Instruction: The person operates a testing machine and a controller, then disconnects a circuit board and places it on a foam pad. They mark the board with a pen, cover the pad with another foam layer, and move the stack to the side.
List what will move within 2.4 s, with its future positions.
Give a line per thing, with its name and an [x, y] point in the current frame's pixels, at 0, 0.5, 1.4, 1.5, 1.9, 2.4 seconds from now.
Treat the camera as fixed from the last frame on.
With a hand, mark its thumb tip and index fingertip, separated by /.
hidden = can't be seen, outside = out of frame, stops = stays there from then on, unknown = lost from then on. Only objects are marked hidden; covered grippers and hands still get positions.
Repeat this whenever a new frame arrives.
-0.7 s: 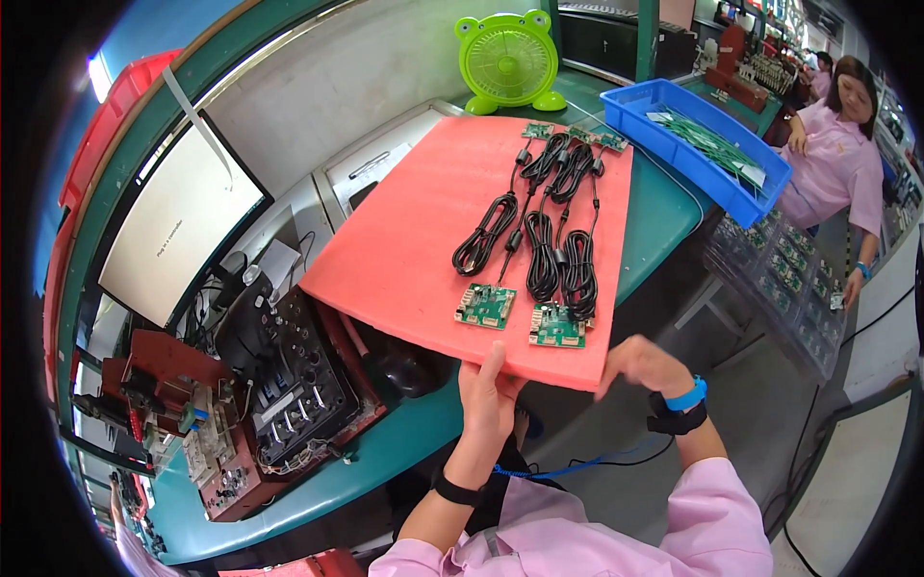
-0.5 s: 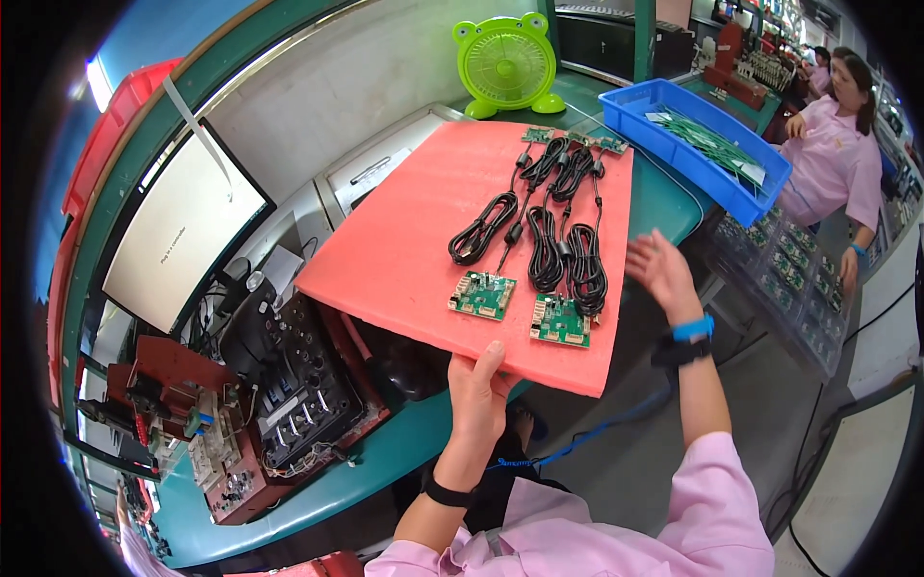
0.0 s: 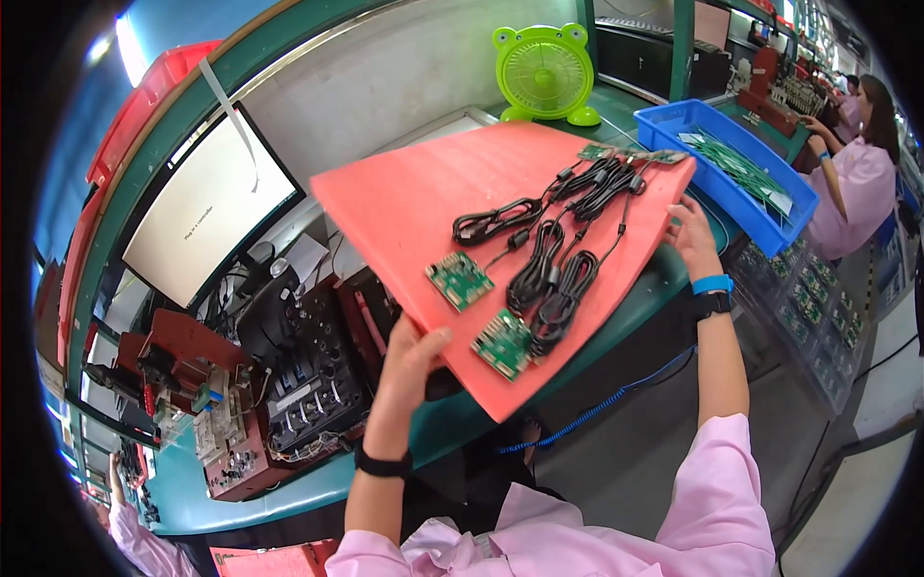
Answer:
pink foam pad: [491, 245] [527, 223] [506, 227] stops
green circuit board with black cable: [667, 157] [690, 199] [692, 199] [694, 201] outside [271, 527]
left hand: [448, 326]/[441, 294] [453, 280]/[451, 271] [398, 540]/[406, 518] [379, 546]/[386, 524] [330, 553]/[336, 528] [236, 537]/[241, 498]
right hand: [671, 206]/[670, 199] [677, 237]/[682, 225] [658, 213]/[663, 217] [662, 199]/[665, 203] [585, 440]/[552, 399] outside

